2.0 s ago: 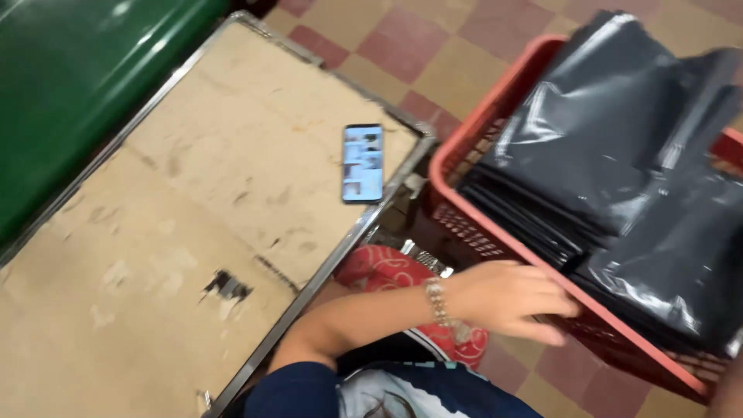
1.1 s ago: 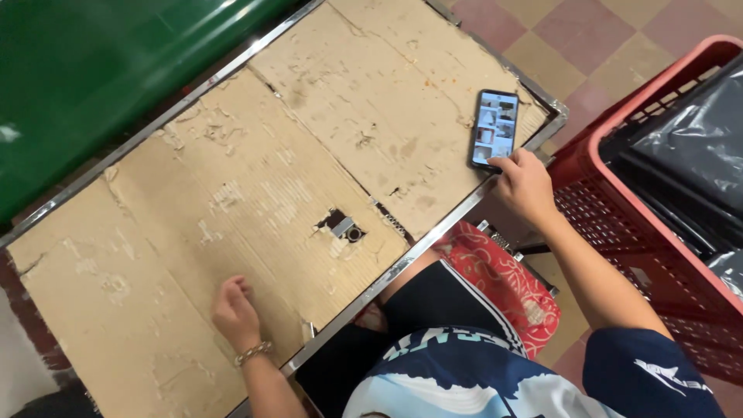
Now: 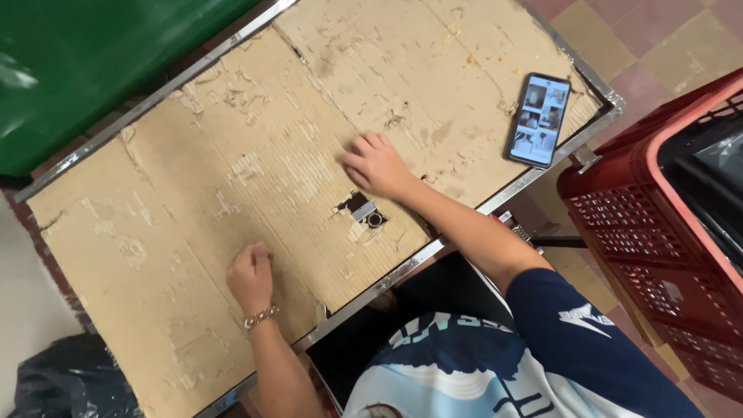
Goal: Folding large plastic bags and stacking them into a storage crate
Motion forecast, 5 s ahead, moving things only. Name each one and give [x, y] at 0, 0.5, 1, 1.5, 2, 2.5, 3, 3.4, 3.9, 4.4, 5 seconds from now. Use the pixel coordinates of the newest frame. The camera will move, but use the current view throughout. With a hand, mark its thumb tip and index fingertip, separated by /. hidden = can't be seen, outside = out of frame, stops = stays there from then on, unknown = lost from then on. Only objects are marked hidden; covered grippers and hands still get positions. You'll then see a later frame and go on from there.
large black plastic bag: hidden hidden hidden hidden hidden hidden outside [127, 30] [176, 163] [260, 219] [259, 224]
left hand: [258, 241]/[265, 255] [265, 240]/[264, 259] [265, 241]/[264, 260] [262, 241]/[262, 259] [218, 156]/[221, 156] [167, 88]/[187, 94] [130, 77]/[168, 68] [140, 96]/[160, 104] [211, 279]/[209, 261] [165, 337]/[156, 337] [193, 345]/[176, 357]
right hand: [344, 167]/[343, 160] [315, 168]/[311, 144] [314, 168]/[309, 144] [317, 167]/[309, 146] [318, 167]/[310, 147] [317, 168]/[309, 146] [316, 167]/[307, 145] [314, 162]/[309, 144] [359, 95]/[334, 107] [387, 177]/[394, 176] [402, 183]/[408, 159]

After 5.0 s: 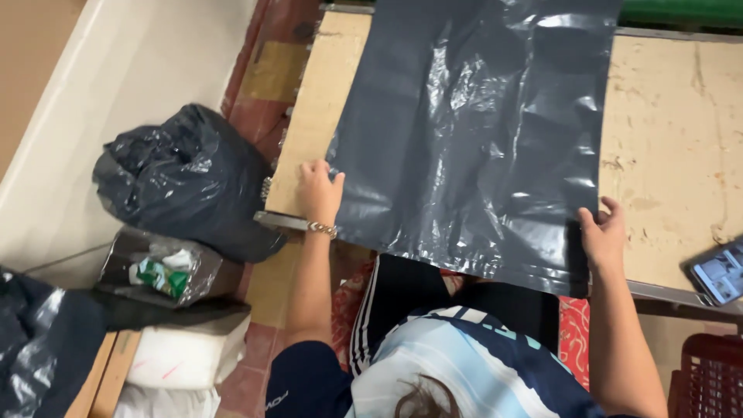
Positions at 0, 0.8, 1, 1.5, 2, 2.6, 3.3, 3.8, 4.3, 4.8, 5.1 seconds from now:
large black plastic bag: [470, 139] [478, 139] [480, 162] [511, 91] [495, 63] [491, 88] [492, 133] [482, 147] [477, 152] [480, 163] [476, 166]
left hand: [342, 175]/[328, 172] [338, 171]/[326, 192] [282, 225]/[288, 217] [324, 31]/[330, 17] [366, 128]/[352, 142] [344, 153]/[341, 168] [372, 170]/[370, 156] [482, 149]/[491, 118] [473, 109]/[476, 81] [398, 96]/[393, 83] [354, 99]/[354, 76]
right hand: [582, 209]/[601, 199] [593, 208]/[601, 186] [671, 289]/[671, 289] outside/[728, 61] [607, 165]/[615, 176] [597, 197]/[621, 183] [599, 223]/[621, 202] [576, 85]/[589, 60] [590, 73]/[598, 61] [614, 131]/[604, 116] [622, 128]/[608, 119]

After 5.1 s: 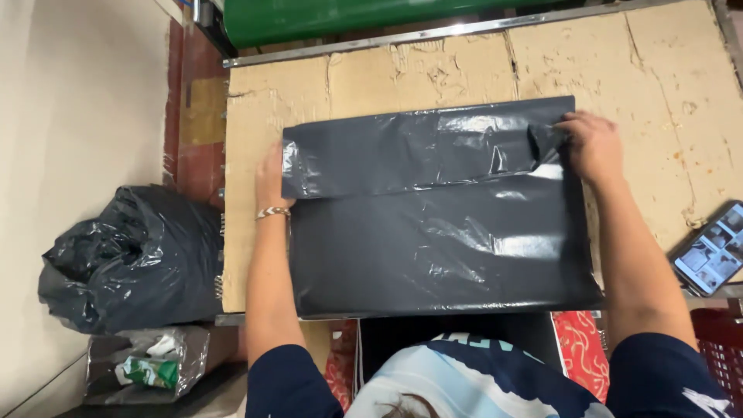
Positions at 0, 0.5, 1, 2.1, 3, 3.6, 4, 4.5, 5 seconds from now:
large black plastic bag: [435, 211] [439, 220] [438, 201] [435, 209] [427, 204] [455, 250] [485, 213] [473, 222] [492, 247]
left hand: [289, 166]/[282, 143] [390, 161]/[382, 127] [300, 124]/[298, 120] [425, 253]/[422, 223] [342, 220]/[309, 189] [431, 260]/[429, 258] [419, 220]/[406, 225] [465, 190]/[450, 180] [492, 248]/[480, 234]
right hand: [575, 134]/[558, 127] [447, 156]/[454, 121] [565, 94]/[563, 86] [444, 251]/[439, 219] [503, 175]/[529, 138] [433, 314]/[424, 298] [486, 287]/[485, 283] [502, 310]/[505, 298] [557, 299]/[589, 267]

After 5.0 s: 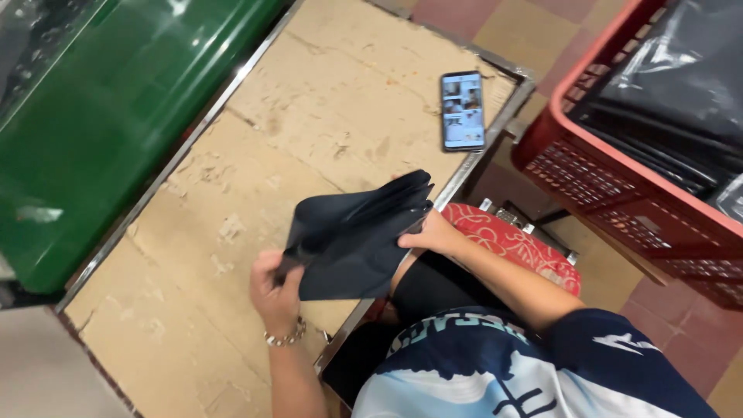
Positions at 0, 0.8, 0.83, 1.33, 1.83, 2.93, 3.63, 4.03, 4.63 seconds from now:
large black plastic bag: [354, 238] outside outside outside outside outside hidden hidden hidden
left hand: [301, 261]/[283, 260] [698, 224]/[717, 175] [687, 227]/[710, 181] [510, 232]/[511, 208] [314, 253]/[300, 239] [253, 286]/[252, 283] stops
right hand: [396, 239]/[398, 198] outside outside outside outside [493, 125]/[479, 120] [489, 143]/[480, 139] [483, 143]/[465, 138] [487, 132]/[470, 126]

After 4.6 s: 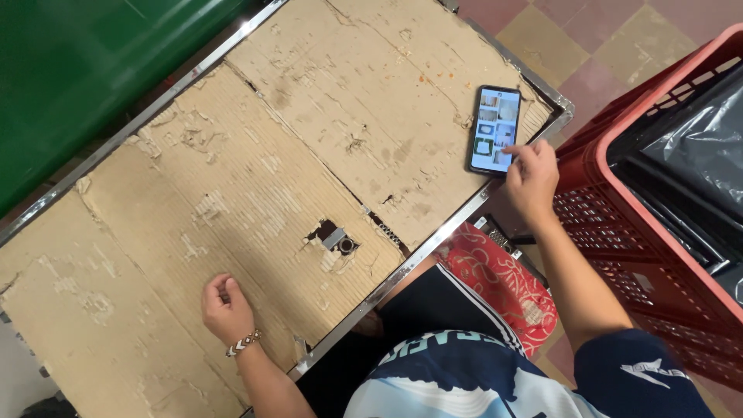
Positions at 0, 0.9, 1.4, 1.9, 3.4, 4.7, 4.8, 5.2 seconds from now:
large black plastic bag: hidden hidden hidden [101, 58] [251, 224] [172, 412] [239, 293] [188, 180]
left hand: [228, 281]/[229, 277] [224, 235]/[216, 233] [148, 164]/[153, 162] [95, 133]/[126, 132] [161, 344]/[150, 344] outside outside [124, 349]/[142, 373]
right hand: [521, 163]/[506, 153] [330, 214]/[331, 211] [285, 192]/[279, 185] [295, 193]/[288, 188] [366, 175]/[363, 154] unknown

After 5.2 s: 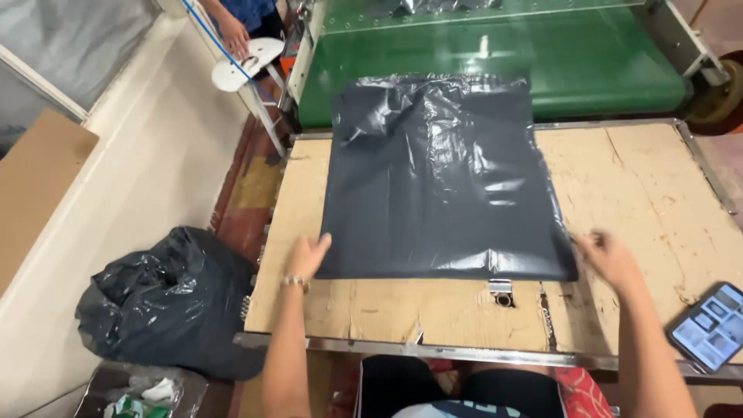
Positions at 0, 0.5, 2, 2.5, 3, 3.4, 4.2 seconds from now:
large black plastic bag: [441, 180] [437, 196] [437, 235] [444, 269] [437, 272] [432, 269] [431, 222]
left hand: [329, 235]/[320, 257] [317, 284]/[314, 291] [451, 215]/[443, 188] [372, 208]/[366, 189] [312, 220]/[313, 200] [406, 209]/[401, 188] [314, 174]/[314, 176]
right hand: [576, 235]/[590, 235] [563, 283]/[577, 281] [513, 138]/[522, 145] [539, 193]/[539, 186] [554, 232]/[534, 215] [454, 212]/[455, 191] [553, 162]/[555, 164]

